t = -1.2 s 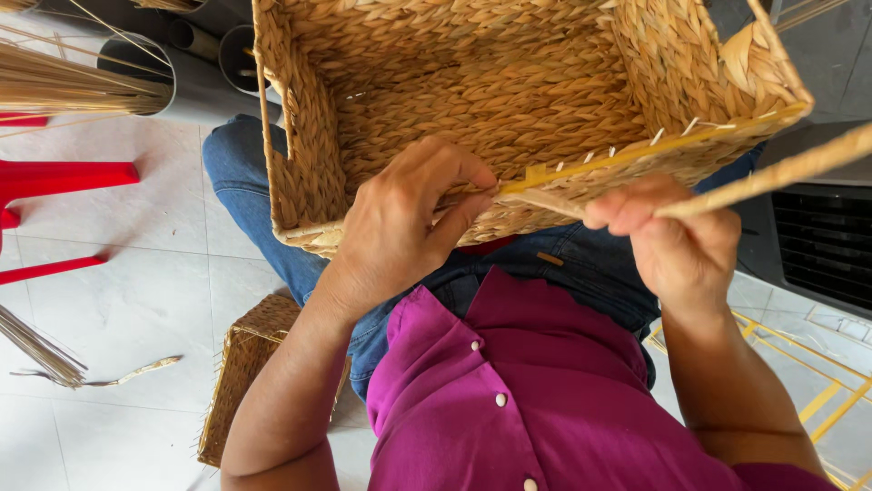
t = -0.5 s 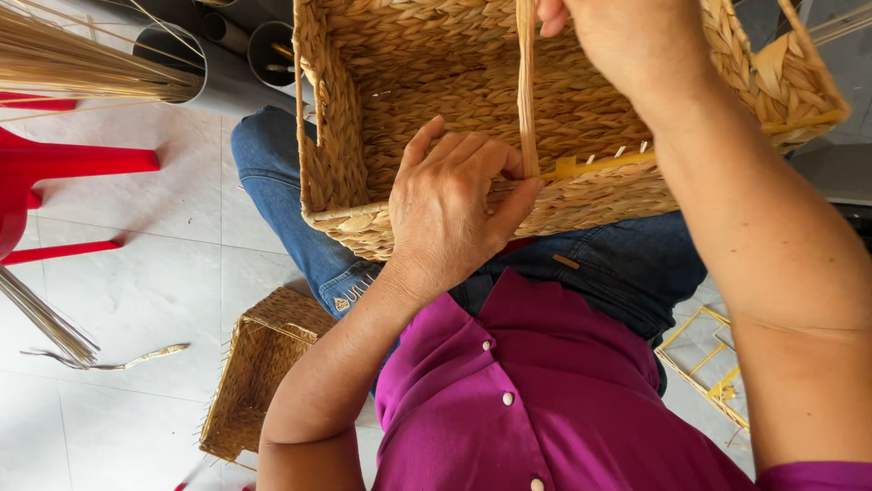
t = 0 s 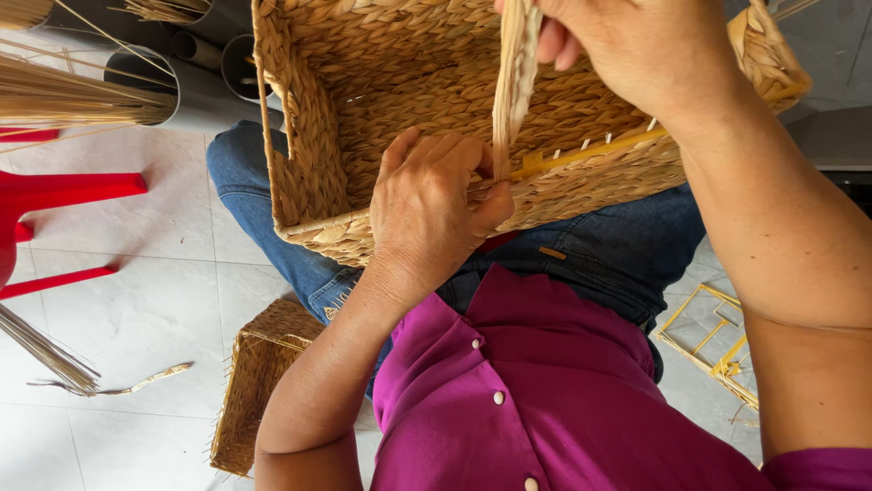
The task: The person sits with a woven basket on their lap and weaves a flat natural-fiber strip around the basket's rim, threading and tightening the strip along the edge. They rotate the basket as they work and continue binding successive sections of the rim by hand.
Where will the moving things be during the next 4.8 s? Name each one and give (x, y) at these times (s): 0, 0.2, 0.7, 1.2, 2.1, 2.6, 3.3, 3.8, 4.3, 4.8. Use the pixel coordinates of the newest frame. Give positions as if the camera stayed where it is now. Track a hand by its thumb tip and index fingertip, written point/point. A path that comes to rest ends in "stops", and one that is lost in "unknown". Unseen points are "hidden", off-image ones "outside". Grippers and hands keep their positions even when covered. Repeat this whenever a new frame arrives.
flat natural-fiber strip: (515, 75) (505, 82) (479, 104) (505, 165) (689, 219) (534, 85) (533, 77) (508, 97) (512, 122) (541, 310)
left hand: (498, 183)/(484, 173) (495, 189)/(482, 174) (499, 185)/(477, 168) (496, 173)/(481, 168) (496, 180)/(478, 165) (498, 193)/(495, 167) (500, 192)/(493, 173) (503, 209)/(498, 170) (512, 164)/(498, 164) (514, 161)/(489, 170)
right hand: outside/(522, 15) outside/(514, 37) (505, 109)/(503, 118) (528, 265)/(539, 249) (601, 228)/(575, 220) (537, 15)/(534, 27) (543, 12)/(524, 39) (495, 74)/(477, 82) (507, 211)/(516, 198) (601, 299)/(589, 291)

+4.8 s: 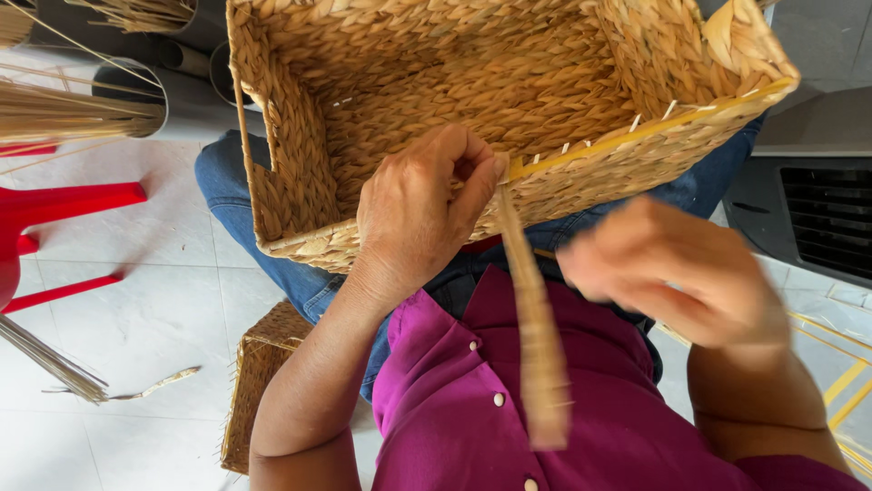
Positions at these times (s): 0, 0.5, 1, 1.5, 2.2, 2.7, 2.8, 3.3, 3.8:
flat natural-fiber strip: (533, 314) (687, 182) (587, 97) (537, 70) (518, 110) (532, 119) (526, 120) (525, 189) (581, 314)
left hand: (500, 162)/(475, 171) (486, 196)/(499, 162) (509, 189)/(507, 163) (519, 174)/(504, 165) (512, 191)/(490, 163) (504, 177)/(494, 173) (505, 172)/(493, 171) stops
right hand: (592, 303)/(579, 296) (623, 209)/(591, 216) (619, 55)/(616, 67) outside/(571, 14) (514, 54)/(494, 62) (550, 93)/(534, 73) (573, 122)/(569, 104) (553, 295)/(556, 290) (539, 239)/(526, 231)

